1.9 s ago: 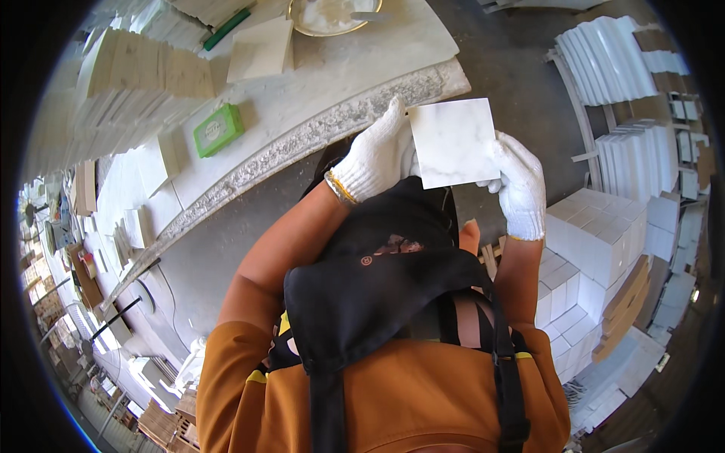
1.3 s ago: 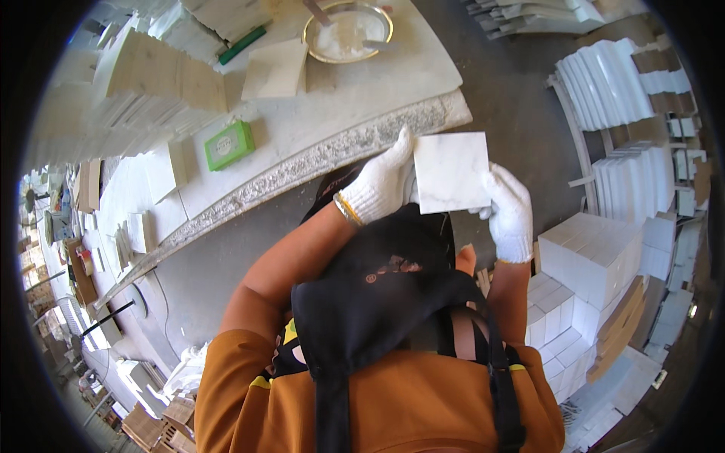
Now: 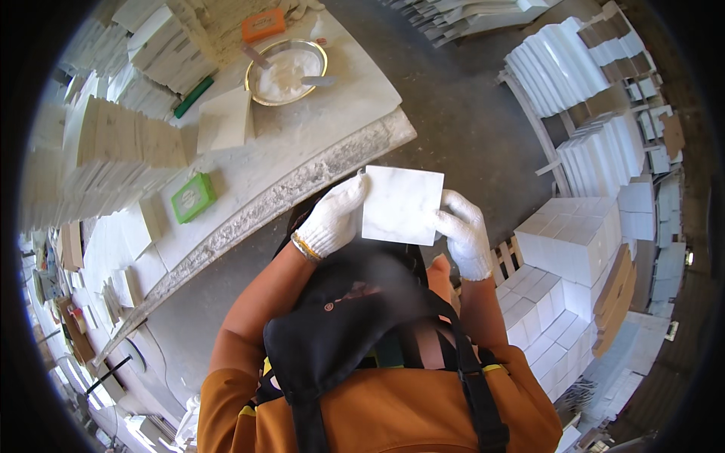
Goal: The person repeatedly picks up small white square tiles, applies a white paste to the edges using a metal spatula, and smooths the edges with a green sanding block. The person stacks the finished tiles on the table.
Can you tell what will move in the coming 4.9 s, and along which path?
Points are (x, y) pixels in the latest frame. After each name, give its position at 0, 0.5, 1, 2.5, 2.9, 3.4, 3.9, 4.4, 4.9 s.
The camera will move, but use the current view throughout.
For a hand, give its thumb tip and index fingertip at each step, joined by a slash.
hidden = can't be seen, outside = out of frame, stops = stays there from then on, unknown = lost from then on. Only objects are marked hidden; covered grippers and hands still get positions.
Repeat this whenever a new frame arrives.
white square marble tile: (402, 205) (431, 191) (412, 207) (402, 220) (401, 217) (401, 217) (403, 215) (400, 209) (398, 211)
left hand: (361, 180)/(385, 178) (382, 199)/(401, 184) (391, 203)/(403, 191) (384, 207)/(395, 196) (384, 205)/(394, 196) (384, 205)/(394, 197) (388, 207)/(398, 196) (380, 202)/(392, 189) (378, 202)/(392, 190)
right hand: (434, 211)/(423, 199) (465, 180)/(455, 164) (441, 218)/(435, 210) (458, 173)/(439, 185) (456, 178)/(434, 189) (454, 181)/(432, 189) (452, 184)/(428, 192) (433, 213)/(422, 207) (431, 218)/(424, 207)

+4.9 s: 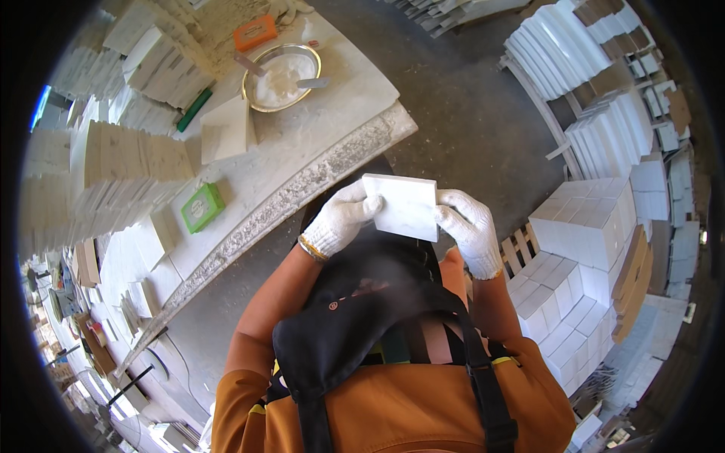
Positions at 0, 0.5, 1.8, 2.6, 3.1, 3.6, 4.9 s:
white square marble tile: (402, 206) (395, 199) (350, 121) (346, 121) (346, 121) (346, 121) (388, 93)
green sanding block: (202, 207) (202, 207) (202, 207) (225, 189) (229, 185) (354, 197) (423, 99)
left hand: (382, 198)/(397, 185) (376, 187)/(389, 176) (279, 188)/(258, 166) (230, 209)/(206, 196) (245, 194)/(218, 183) (327, 211)/(342, 195) (392, 126)/(390, 88)
right hand: (436, 210)/(429, 201) (428, 198)/(419, 192) (380, 122)/(381, 139) (380, 157)/(380, 159) (372, 183)/(369, 183) (392, 200)/(366, 160) (421, 96)/(425, 78)

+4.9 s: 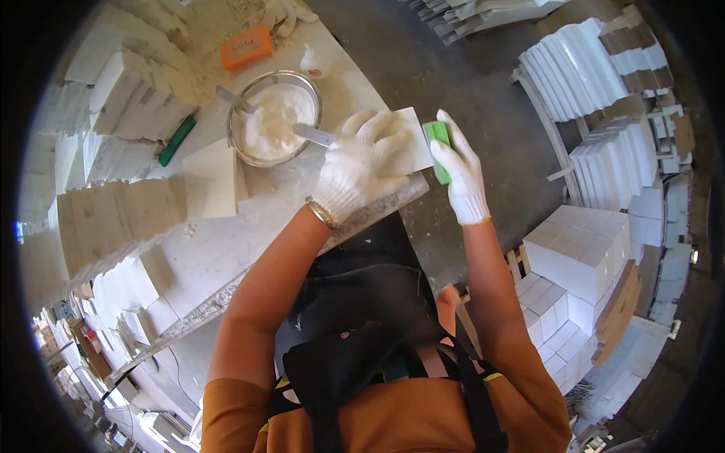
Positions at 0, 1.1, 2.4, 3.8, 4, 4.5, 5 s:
white square marble tile: (400, 143) (397, 144) (396, 159) (402, 152) (396, 153) (332, 233) (328, 246)
green sanding block: (438, 152) (437, 151) (436, 136) (461, 177) (467, 179) (376, 138) (355, 140)
left hand: (400, 178)/(403, 136) (401, 176)/(404, 135) (400, 194)/(401, 143) (423, 175)/(399, 122) (409, 180)/(387, 125) (349, 267)/(303, 210) (340, 278)/(297, 227)
right hand: (437, 146)/(442, 119) (432, 147)/(441, 115) (439, 126)/(442, 109) (464, 169)/(469, 151) (472, 170)/(476, 150) (375, 131)/(396, 102) (343, 224)/(339, 192)

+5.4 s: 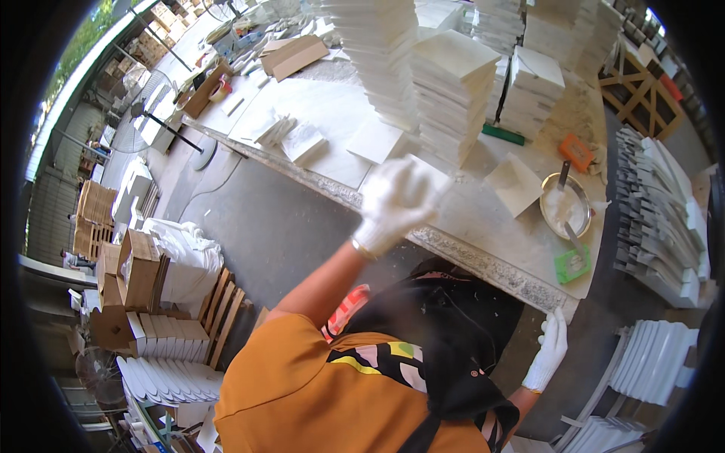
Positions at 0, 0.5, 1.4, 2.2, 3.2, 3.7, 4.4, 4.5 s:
white square marble tile: (421, 185) (378, 139) (370, 141) (377, 137) stops
white square marble tile: (455, 53) (455, 53) (455, 53) (455, 53) (551, 271) (558, 374) (553, 397) (552, 395)
left hand: (434, 199)/(413, 165) (391, 149)/(360, 120) (387, 149)/(352, 114) (433, 39)/(402, 19) (507, 297)/(551, 209) (488, 343)/(523, 299) (486, 329)/(505, 302) (486, 329)/(504, 302)
right hand: (555, 322)/(557, 310) (554, 328)/(555, 316) (547, 330)/(548, 320) (549, 345)/(550, 336) (590, 320)/(562, 284) (562, 399)/(569, 379) (555, 415)/(559, 402) (554, 413)/(558, 400)

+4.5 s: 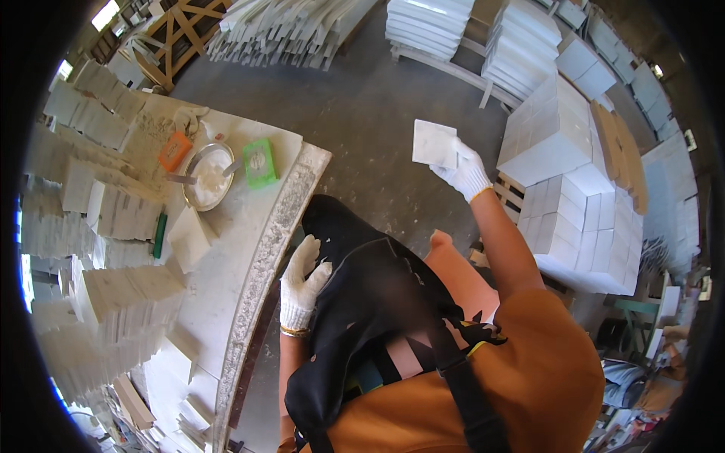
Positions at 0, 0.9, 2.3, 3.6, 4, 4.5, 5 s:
white square marble tile: (435, 144) (307, 267) (246, 413) (233, 406) (194, 425) (192, 412) (192, 415)
left hand: (330, 266)/(308, 238) (248, 289)/(288, 252) (264, 445)/(238, 411) (247, 431)/(223, 399) (197, 434)/(189, 422) (200, 424)/(205, 425) (208, 415)/(200, 432)
right hand: (456, 138)/(442, 134) (312, 224)/(298, 247) (253, 252)/(262, 254) (257, 248)/(265, 250) stops

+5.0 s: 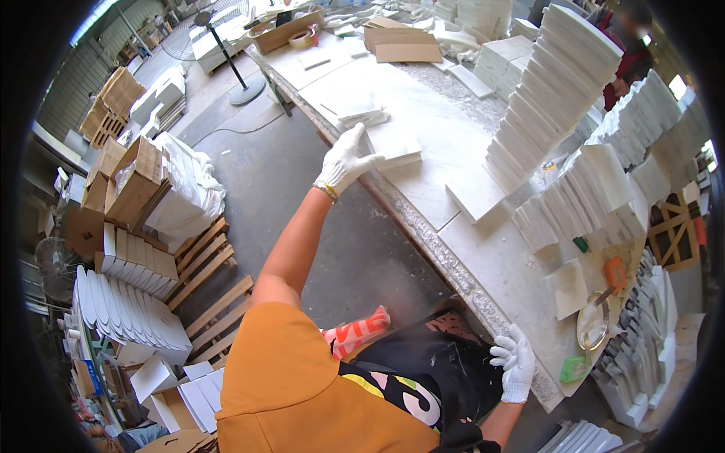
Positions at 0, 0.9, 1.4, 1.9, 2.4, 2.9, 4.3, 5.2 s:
white square tile with gray vein: (568, 289) (568, 289) (568, 289) (568, 289) (567, 285) (535, 395) (496, 428) (505, 419)
left hand: (381, 158)/(359, 123) (394, 169)/(385, 113) (416, 200)/(415, 155) (540, 311)/(561, 268) (559, 307)/(572, 246) (505, 416)/(550, 393) (509, 424)/(507, 422) (527, 405)/(518, 411)
right hand: (525, 338)/(513, 327) (523, 339)/(510, 329) (508, 343)/(497, 332) (524, 388)/(513, 378) (530, 387)/(519, 374) (544, 413)/(543, 394) (535, 443)/(527, 429) (506, 441)/(500, 428)

